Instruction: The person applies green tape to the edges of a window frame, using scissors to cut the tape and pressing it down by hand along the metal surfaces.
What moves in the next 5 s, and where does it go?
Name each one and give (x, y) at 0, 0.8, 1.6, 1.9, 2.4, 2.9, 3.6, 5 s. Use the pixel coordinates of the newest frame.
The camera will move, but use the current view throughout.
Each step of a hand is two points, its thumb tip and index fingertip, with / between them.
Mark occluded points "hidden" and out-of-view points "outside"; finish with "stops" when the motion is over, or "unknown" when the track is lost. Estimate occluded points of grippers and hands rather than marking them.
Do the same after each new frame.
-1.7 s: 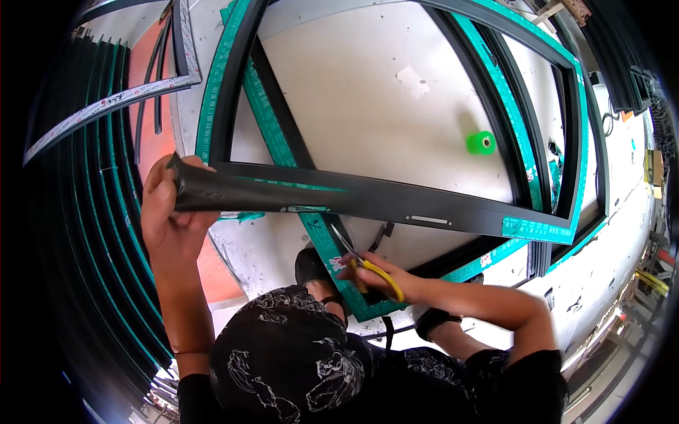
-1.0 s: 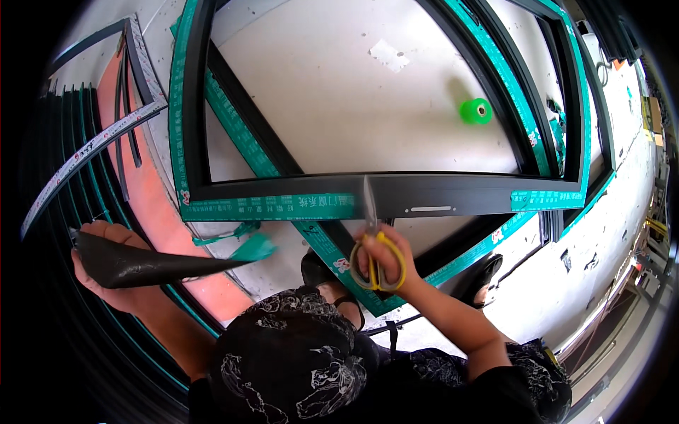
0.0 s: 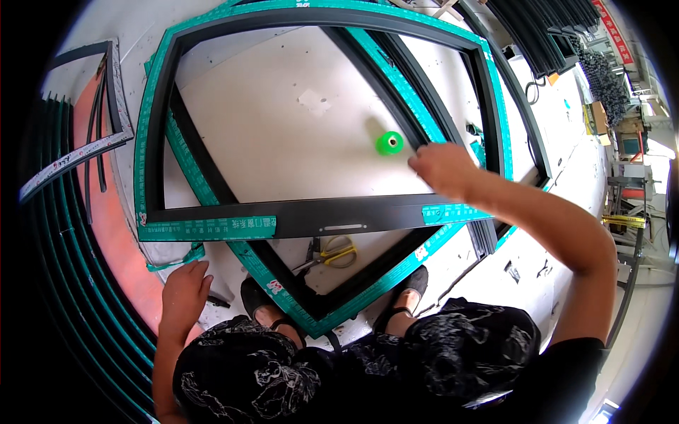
green tape roll: (389, 143) (392, 153) (460, 195) (458, 198) (449, 199) (480, 204) (472, 204) (387, 189)
left hand: (208, 279)/(203, 267) (373, 190)/(371, 177) (438, 204)/(457, 195) (439, 203)/(454, 198) (442, 190)/(448, 188) (470, 191)/(465, 191) (448, 199)/(449, 196) (386, 200)/(382, 180)
right hand: (425, 172)/(423, 171) (395, 135)/(373, 145) (463, 183)/(428, 181) (459, 182)/(429, 190) (458, 177)/(430, 190) (496, 205)/(439, 173) (470, 211)/(438, 194) (396, 250)/(387, 254)

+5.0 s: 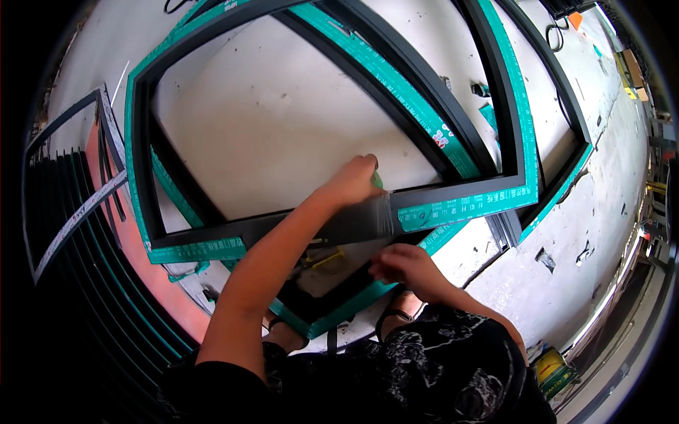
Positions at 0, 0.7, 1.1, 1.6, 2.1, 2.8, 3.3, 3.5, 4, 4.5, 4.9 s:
green tape roll: (376, 180) (393, 203) (401, 250) (382, 245) (374, 170) (379, 265) (374, 181) (371, 173) (392, 263) (396, 265) (398, 325)
left hand: (377, 193)/(373, 169) (412, 220)/(388, 188) (401, 249)/(398, 224) (384, 189)/(380, 190) (379, 185)/(376, 164) (392, 226)/(386, 212) (383, 192)/(381, 177) (379, 181)/(371, 159) (399, 278)/(398, 242) (394, 244)/(393, 189) (384, 220)/(388, 193)
right hand: (383, 255)/(375, 258) (391, 251)/(390, 225) (413, 246)/(384, 242) (385, 234)/(370, 228) (391, 189)/(375, 190) (394, 256)/(371, 260) (388, 194)/(370, 193) (391, 193)/(369, 194) (414, 236)/(379, 228) (388, 264)/(397, 252) (395, 336)/(388, 313)

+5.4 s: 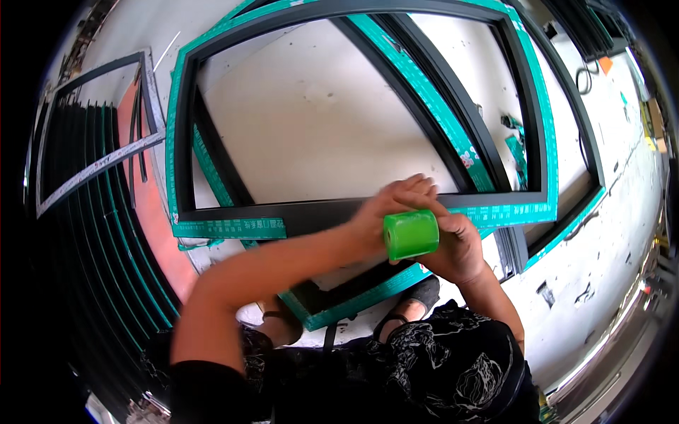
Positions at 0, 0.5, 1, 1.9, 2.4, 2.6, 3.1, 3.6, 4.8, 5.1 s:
green tape roll: (411, 234) (349, 255) (346, 256) (250, 173) (262, 155) (290, 127) (306, 93) (306, 83) (309, 41) (310, 30)
black window frame with teal film: (361, 111) (325, 118) (333, 126) (319, 175) stops
left hand: (419, 233)/(435, 194) (256, 247)/(251, 204) (280, 266)/(275, 234) (233, 157)/(240, 143) (223, 156)/(223, 153) (206, 92)/(211, 93) (292, 47)/(291, 51) (296, 49)/(301, 50) (286, 37)/(285, 36) (275, 39)/(277, 37)
right hand: (451, 216)/(399, 195) (341, 255)/(344, 231) (326, 259)/(355, 237) (243, 175)/(258, 155) (259, 145)/(265, 149) (291, 115)/(290, 121) (316, 89)/(301, 91) (309, 82)/(301, 80) (325, 53)/(339, 50) (292, 33)/(316, 32)

